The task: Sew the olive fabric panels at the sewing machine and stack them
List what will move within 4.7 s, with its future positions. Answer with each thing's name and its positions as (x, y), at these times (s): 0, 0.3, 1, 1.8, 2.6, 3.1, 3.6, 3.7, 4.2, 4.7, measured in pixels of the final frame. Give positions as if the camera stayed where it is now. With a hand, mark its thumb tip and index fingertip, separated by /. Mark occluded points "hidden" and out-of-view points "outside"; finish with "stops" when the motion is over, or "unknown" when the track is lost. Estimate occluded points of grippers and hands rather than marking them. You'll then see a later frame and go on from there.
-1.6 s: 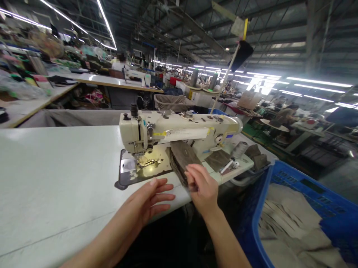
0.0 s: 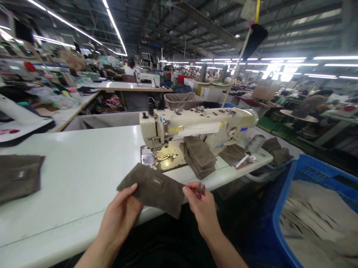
small thread snips: (200, 191) (204, 191) (179, 211) (180, 198) (176, 212) (169, 215) (166, 215) (166, 215) (166, 213) (165, 209)
left hand: (139, 183)/(141, 171) (139, 176)/(139, 173) (155, 162)/(154, 163) (152, 156)/(149, 159) (154, 162)/(152, 162) (152, 159)/(150, 158) (151, 158)/(150, 158) (151, 158)/(150, 158) (151, 158)/(150, 158) (151, 155)/(149, 155)
right hand: (184, 187)/(184, 191) (187, 189)/(188, 191) (169, 209)/(170, 209) (173, 194)/(173, 198) (172, 208)/(164, 206) (171, 205)/(162, 206) (170, 207)/(163, 207) (170, 207)/(163, 207) (168, 207)/(163, 206) (167, 205)/(162, 204)

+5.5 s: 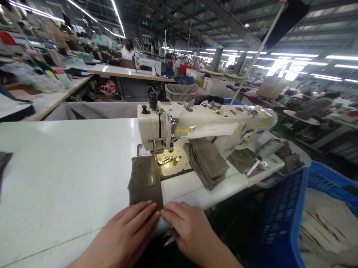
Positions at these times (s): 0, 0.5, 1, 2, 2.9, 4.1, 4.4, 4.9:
olive fabric panel with label: (145, 186) (144, 177) (145, 166) (142, 153) (139, 145) (94, 152) stops
olive fabric panel with label: (208, 159) (208, 159) (208, 159) (208, 158) (197, 177) (151, 213) (146, 231) (140, 196)
small thread snips: (170, 237) (166, 216) (165, 198) (222, 183) (252, 212) (194, 199) (178, 205) (186, 214)
left hand: (148, 227)/(162, 215) (149, 214)/(160, 203) (151, 199)/(160, 190) (150, 172)/(157, 170) (150, 164)/(156, 162) (155, 188)/(164, 186) (154, 188)/(154, 179) (146, 161)/(142, 165)
right hand: (171, 226)/(159, 218) (168, 208)/(158, 204) (168, 191)/(158, 189) (216, 177)/(208, 173) (225, 188)/(226, 183) (166, 202)/(174, 182) (156, 211)/(162, 216) (166, 230)/(166, 215)

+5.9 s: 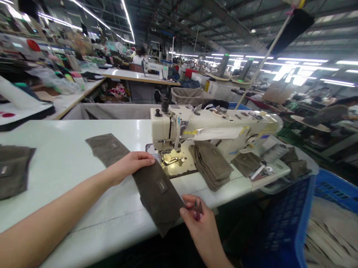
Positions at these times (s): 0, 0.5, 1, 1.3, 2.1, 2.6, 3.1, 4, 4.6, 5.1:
olive fabric panel with label: (158, 194) (154, 199) (154, 194) (153, 194) (153, 193) (153, 184) (153, 180) (153, 164) (151, 158) (151, 153)
small thread snips: (197, 210) (185, 231) (178, 235) (175, 235) (173, 231) (175, 235) (174, 229) (170, 199) (198, 191) (227, 184)
left hand: (159, 161)/(156, 166) (160, 164)/(157, 166) (158, 159)/(155, 163) (158, 159)/(154, 163) (157, 157)/(154, 161) (156, 215)/(168, 214) (157, 217)/(168, 211) (157, 195)/(167, 190) (157, 182)/(166, 179) (157, 171)/(164, 171)
right hand: (179, 207)/(179, 202) (178, 225)/(166, 220) (176, 216)/(172, 224) (176, 216)/(171, 223) (171, 217)/(171, 220) (174, 224)/(167, 216) (177, 219)/(166, 211) (173, 193)/(165, 189) (208, 181)/(200, 174) (219, 177)/(216, 173)

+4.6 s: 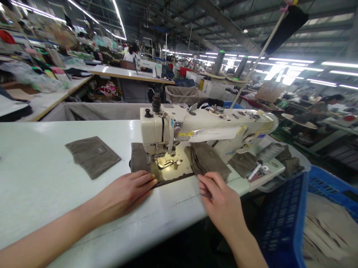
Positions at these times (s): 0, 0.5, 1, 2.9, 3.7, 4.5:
olive fabric panel with label: (143, 164) (143, 158) (141, 149) (108, 154) stops
olive fabric panel with label: (210, 161) (210, 163) (210, 163) (133, 216) (146, 212) (144, 206)
small thread snips: (196, 198) (226, 189) (224, 186) hidden (188, 223) (171, 249)
left hand: (150, 190)/(160, 185) (150, 178)/(158, 177) (150, 169)/(156, 169) (135, 193)/(145, 167) (152, 166)/(151, 170) (152, 163)/(148, 169)
right hand: (206, 186)/(197, 179) (217, 182)/(214, 177) (217, 179)/(214, 179) unknown

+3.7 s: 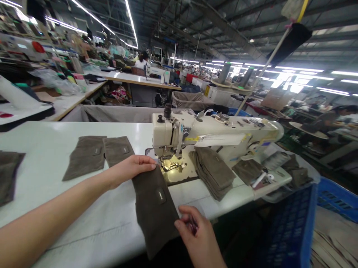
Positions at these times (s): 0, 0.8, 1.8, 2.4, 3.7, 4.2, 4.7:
olive fabric panel with label: (155, 208) (151, 205) (149, 202) (152, 191) (152, 173) (152, 165) (151, 158)
small thread snips: (192, 225) (175, 248) (170, 240) (172, 249) (168, 209) (168, 196) (171, 198)
left hand: (160, 167)/(158, 171) (159, 164)/(155, 169) (157, 162)/(153, 167) (148, 230)/(164, 227) (154, 205)/(165, 200) (154, 192)/(165, 189) (155, 180)/(163, 180)
right hand: (175, 218)/(176, 213) (177, 235)/(170, 238) (168, 232)/(168, 233) (176, 242)/(166, 228) (172, 203)/(165, 202) (171, 191)/(164, 189) (176, 192)/(168, 190)

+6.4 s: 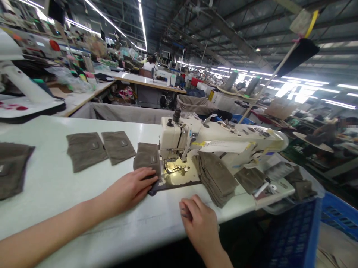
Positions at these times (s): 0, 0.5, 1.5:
olive fabric panel with label: (147, 164) (139, 181) (117, 155)
left hand: (149, 185)/(160, 180) (131, 179)/(130, 179) (115, 146)/(109, 142)

